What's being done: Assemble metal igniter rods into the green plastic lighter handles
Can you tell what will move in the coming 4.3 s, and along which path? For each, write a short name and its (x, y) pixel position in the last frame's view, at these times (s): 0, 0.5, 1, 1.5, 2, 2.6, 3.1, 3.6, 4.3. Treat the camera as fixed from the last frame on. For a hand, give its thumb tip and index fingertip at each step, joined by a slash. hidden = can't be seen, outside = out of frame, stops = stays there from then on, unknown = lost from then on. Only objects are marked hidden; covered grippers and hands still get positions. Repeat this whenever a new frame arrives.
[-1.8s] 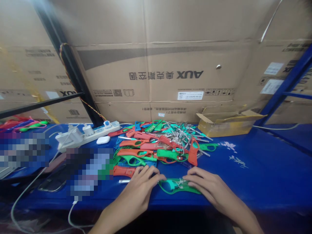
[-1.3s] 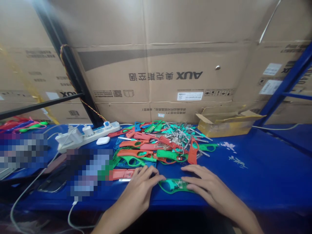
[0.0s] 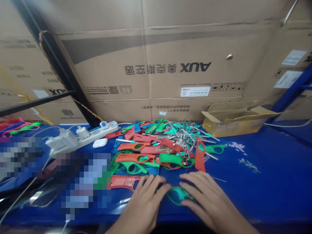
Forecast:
green lighter body with metal rod: (180, 194) (178, 197) (176, 196) (174, 190) (176, 190) (176, 189) (178, 193) (178, 195) (183, 195)
green handle cover shell: (173, 159) (173, 159) (173, 159) (173, 159) (173, 159) (173, 159) hidden hidden (181, 171)
left hand: (152, 200)/(172, 187) (158, 198)/(171, 192) (156, 196)/(170, 190) (160, 192)/(163, 177) (161, 188)/(165, 187) (162, 188)/(166, 179) (154, 194)/(161, 193) (157, 201)/(164, 203) (158, 193)/(153, 169)
right hand: (185, 204)/(181, 189) (186, 202)/(179, 193) (183, 203)/(178, 194) (183, 197)/(178, 186) (184, 199)/(179, 188) (185, 192)/(179, 181) (153, 165)/(154, 159) (165, 161)/(162, 159) (202, 158)/(201, 157)

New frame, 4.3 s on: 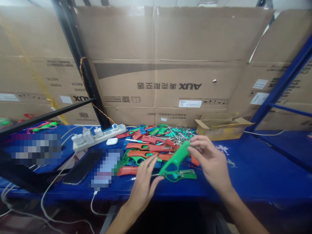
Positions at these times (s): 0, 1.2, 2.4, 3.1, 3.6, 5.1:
green lighter body with metal rod: (178, 175) (178, 177) (178, 177) (177, 179) (177, 178) (178, 183)
green handle cover shell: (177, 159) (179, 174) (178, 174) (177, 176) (177, 175) (180, 180)
left hand: (161, 175)/(158, 158) (162, 175)/(166, 173) (163, 174)/(165, 171) (162, 172)/(163, 173) (161, 172)/(163, 173) (163, 180)/(170, 176)
right hand: (190, 147)/(189, 147) (186, 176)/(182, 170) (187, 175)/(182, 171) (185, 179)/(181, 172) (189, 178)/(181, 172) unknown

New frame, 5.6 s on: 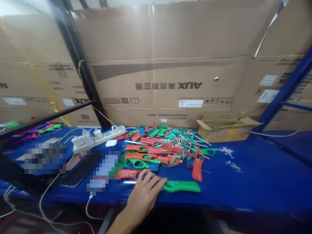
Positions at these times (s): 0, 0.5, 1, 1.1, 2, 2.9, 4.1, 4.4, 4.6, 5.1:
green lighter body with metal rod: (177, 188) (176, 187) (175, 186) (174, 184) (175, 187) (191, 204) (172, 183) stops
green handle cover shell: (179, 185) (177, 184) (176, 184) (175, 182) (176, 185) (193, 201) (175, 180) stops
small screw: hidden hidden hidden hidden hidden hidden hidden (229, 165) (191, 176) (186, 178)
left hand: (160, 184)/(167, 179) (161, 184)/(167, 179) (165, 181)/(172, 174) (164, 179)/(168, 166) (162, 182)/(163, 180) (177, 201)/(175, 199) (169, 188)/(171, 179) stops

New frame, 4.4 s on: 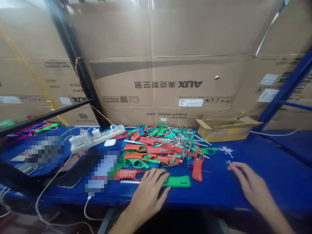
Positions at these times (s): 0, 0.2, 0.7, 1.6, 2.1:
small screw: (229, 164) (191, 175) (186, 177) stops
right hand: (232, 166)/(227, 166) (196, 175)/(192, 179) (190, 178)/(186, 181) (189, 178)/(185, 178) (189, 181)/(185, 181)

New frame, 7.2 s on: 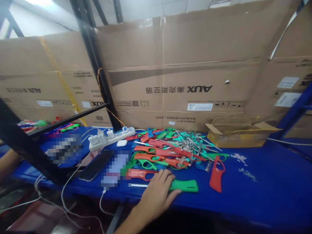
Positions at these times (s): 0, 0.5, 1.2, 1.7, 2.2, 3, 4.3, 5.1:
small purple-handled screwdriver: hidden hidden (208, 171) (207, 172) (208, 172) (206, 171) (204, 170) (199, 169)

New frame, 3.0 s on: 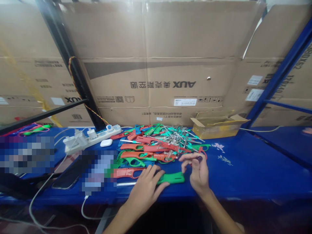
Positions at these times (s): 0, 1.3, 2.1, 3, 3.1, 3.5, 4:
small purple-handled screwdriver: (191, 162) (188, 162) (184, 161) (185, 160) (186, 159) (186, 159) (161, 178)
right hand: (195, 158)/(191, 159) (191, 156)/(187, 158) (187, 159)/(180, 150) (188, 161)/(184, 152) (186, 161)/(185, 153) (187, 162)/(189, 151) (177, 171)/(174, 156)

